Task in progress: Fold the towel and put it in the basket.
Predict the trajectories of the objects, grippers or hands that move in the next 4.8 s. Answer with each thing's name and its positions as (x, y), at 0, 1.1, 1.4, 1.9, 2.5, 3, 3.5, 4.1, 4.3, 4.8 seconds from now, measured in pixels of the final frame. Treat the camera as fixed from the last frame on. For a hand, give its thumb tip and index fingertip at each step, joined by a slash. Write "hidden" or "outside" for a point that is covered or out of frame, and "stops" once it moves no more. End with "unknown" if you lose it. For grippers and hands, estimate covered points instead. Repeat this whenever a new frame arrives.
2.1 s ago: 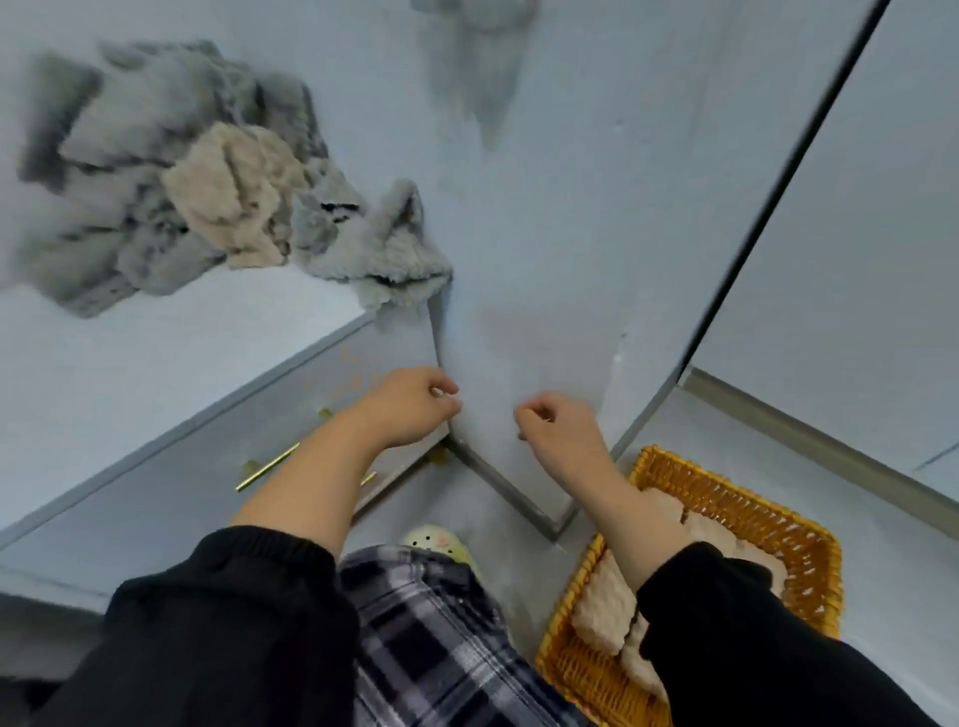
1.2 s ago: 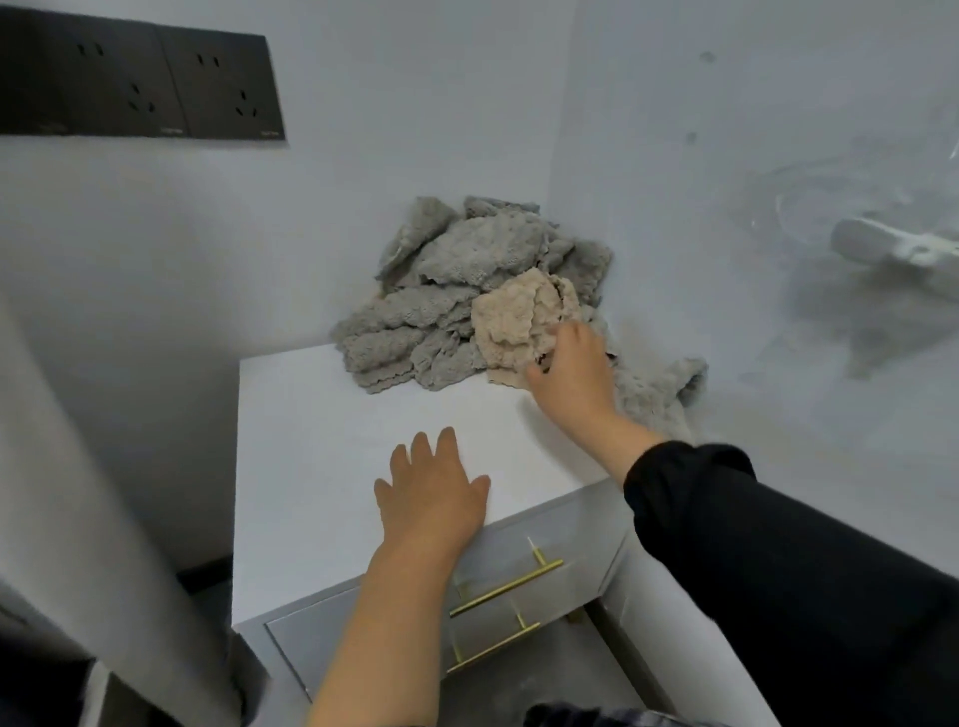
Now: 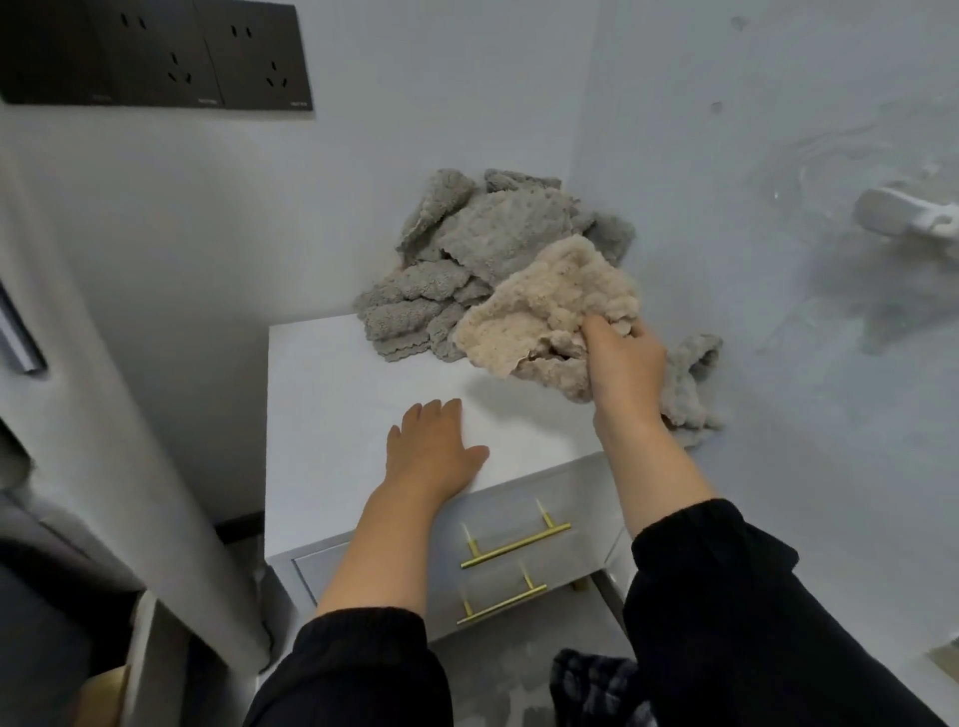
beige towel: (545, 315) (522, 398) (537, 408) (555, 431) (564, 391) (627, 341) (524, 386) (507, 412) (497, 435) (497, 433)
left hand: (484, 440)/(459, 401) (460, 347)/(485, 370) (478, 352)/(503, 363) (458, 356)/(494, 368) (430, 314)/(439, 349) (402, 262)/(431, 281) (391, 287)/(414, 298) (361, 330)/(408, 333) (387, 373)/(392, 363) (382, 373)/(362, 337)
right hand: (586, 321)/(588, 321) (554, 398)/(568, 332) (577, 369)/(584, 400) (613, 348)/(620, 375) (693, 287)/(698, 320) (766, 198)/(774, 246) (639, 282)/(645, 298) (605, 336)/(597, 325) (612, 360)/(605, 354) (591, 346)/(584, 345)

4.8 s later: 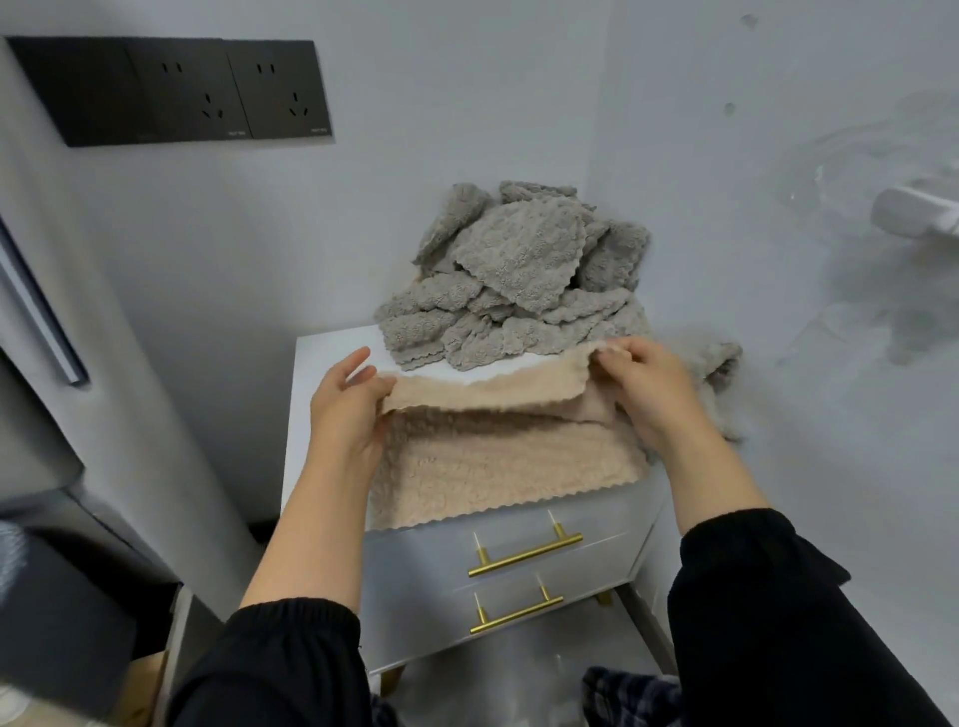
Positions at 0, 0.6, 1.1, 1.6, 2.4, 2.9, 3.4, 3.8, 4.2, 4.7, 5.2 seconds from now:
beige towel: (502, 442) (505, 437) (499, 437) (497, 436) (513, 478) (550, 500) (535, 479) (535, 483) (520, 445) (517, 477) (518, 480)
left hand: (390, 383)/(373, 348) (384, 429)/(396, 397) (377, 428)/(378, 396) (499, 456)/(491, 412) (521, 422)/(485, 375) (533, 444)/(533, 425) (502, 384)/(510, 395) (482, 410)/(467, 427) (463, 360)/(476, 348) (461, 420)/(468, 407) (464, 412)/(463, 441)
right hand: (598, 356)/(590, 355) (622, 412)/(604, 397) (622, 442)/(600, 427) (584, 447)/(628, 460) (562, 429)/(570, 408) (573, 429)/(572, 419) (575, 408)/(570, 391) (578, 396)/(622, 410) (563, 347)/(558, 344) (556, 406)/(543, 398) (541, 394)/(571, 437)

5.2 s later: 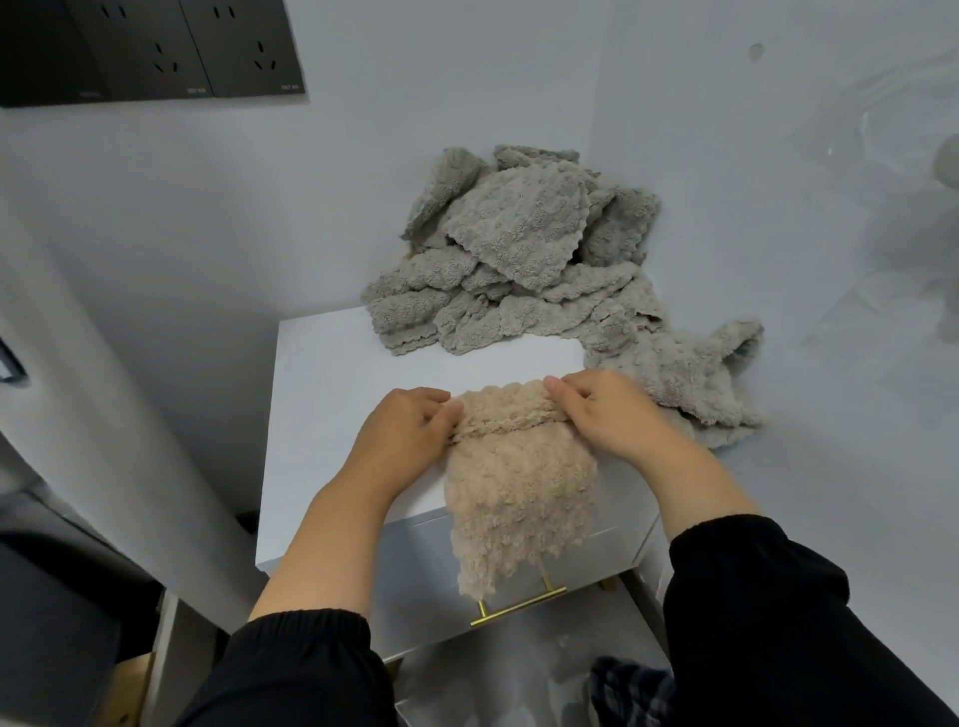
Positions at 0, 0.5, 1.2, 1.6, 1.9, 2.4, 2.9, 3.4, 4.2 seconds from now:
beige towel: (518, 474) (517, 475) (517, 468) (514, 445) (517, 445) (516, 458) (514, 457) (509, 422) (508, 422)
left hand: (459, 401)/(459, 432) (462, 434)/(451, 412) (459, 432)/(443, 426) (442, 389)/(444, 376) (448, 413)/(453, 405) (420, 416)/(448, 424) (466, 426)/(457, 393) (446, 403)/(442, 387) (433, 424)/(449, 432)
right hand: (543, 380)/(576, 426) (548, 422)/(553, 406) (537, 398)/(560, 398) (546, 373)/(550, 361) (571, 384)/(557, 374) (544, 402)/(563, 424) (549, 417)/(545, 376) (551, 385)/(545, 371) (538, 439)/(556, 419)

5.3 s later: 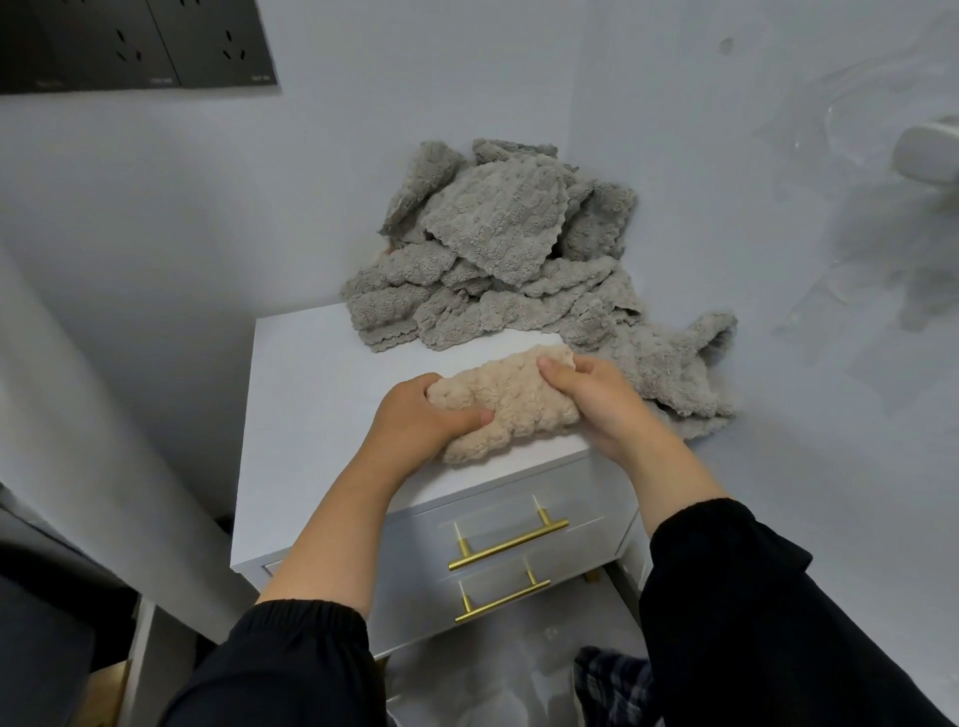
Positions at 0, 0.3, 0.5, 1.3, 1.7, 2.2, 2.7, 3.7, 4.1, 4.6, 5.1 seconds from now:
beige towel: (505, 402) (537, 386) (605, 400) outside outside outside outside outside outside stops
left hand: (492, 417)/(468, 406) (528, 398)/(506, 384) (601, 416)/(571, 405) outside outside outside outside outside outside outside outside/(900, 716)
right hand: (528, 367)/(526, 373) (567, 328)/(569, 350) (640, 339)/(662, 370) outside outside outside outside outside outside outside outside

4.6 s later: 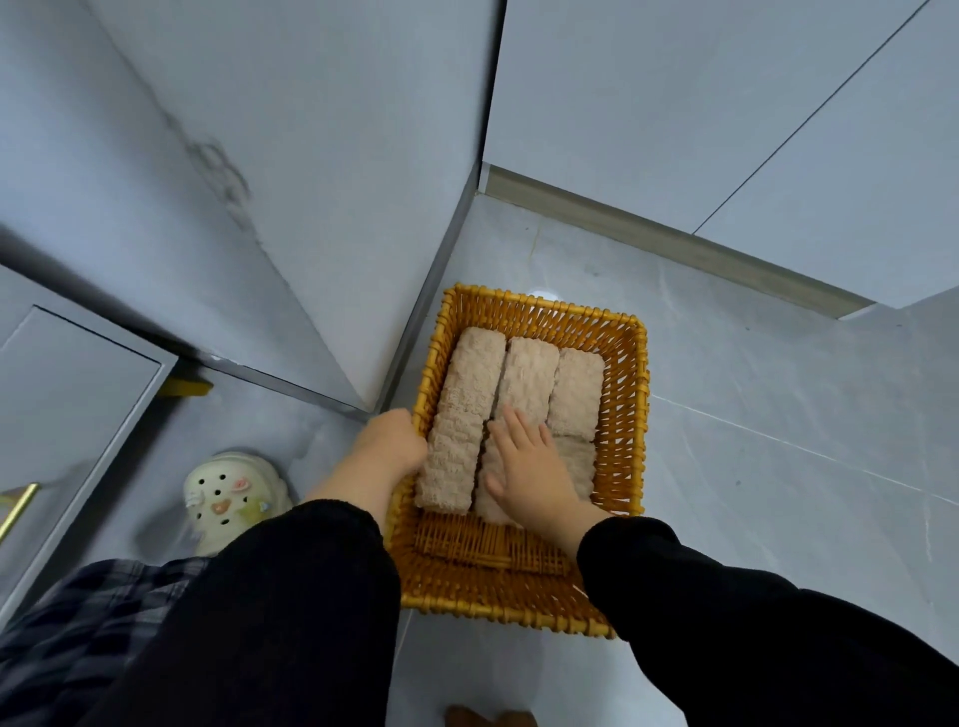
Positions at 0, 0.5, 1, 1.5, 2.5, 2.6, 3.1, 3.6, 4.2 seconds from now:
left hand: (420, 436)/(424, 445) (311, 377)/(313, 353) unknown
right hand: (483, 462)/(492, 410) (386, 389)/(387, 295) unknown

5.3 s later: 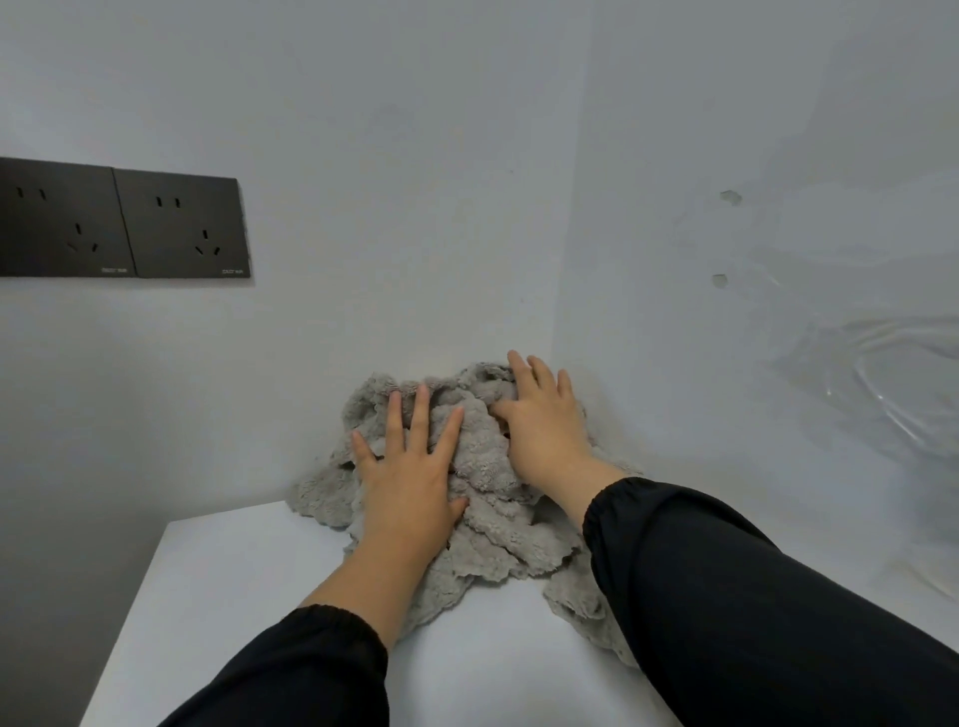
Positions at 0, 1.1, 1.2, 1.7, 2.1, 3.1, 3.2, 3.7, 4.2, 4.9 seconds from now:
beige towel: hidden (526, 353) (535, 404) (560, 701) outside outside outside outside outside outside
left hand: (475, 484)/(455, 397) (468, 414)/(362, 292) (530, 429)/(431, 275) (511, 677)/(506, 585) (467, 724)/outside outside/(429, 692) (436, 715)/(437, 724) (305, 703)/(318, 721) outside (227, 615)/(252, 586)
right hand: (513, 427)/(489, 406) (626, 289)/(609, 245) (612, 323)/(607, 297) (538, 584)/(506, 561) (506, 646)/(539, 710) (508, 707)/(493, 667) (503, 716)/(475, 659) (653, 642)/(694, 704) outside (575, 569)/(553, 546)

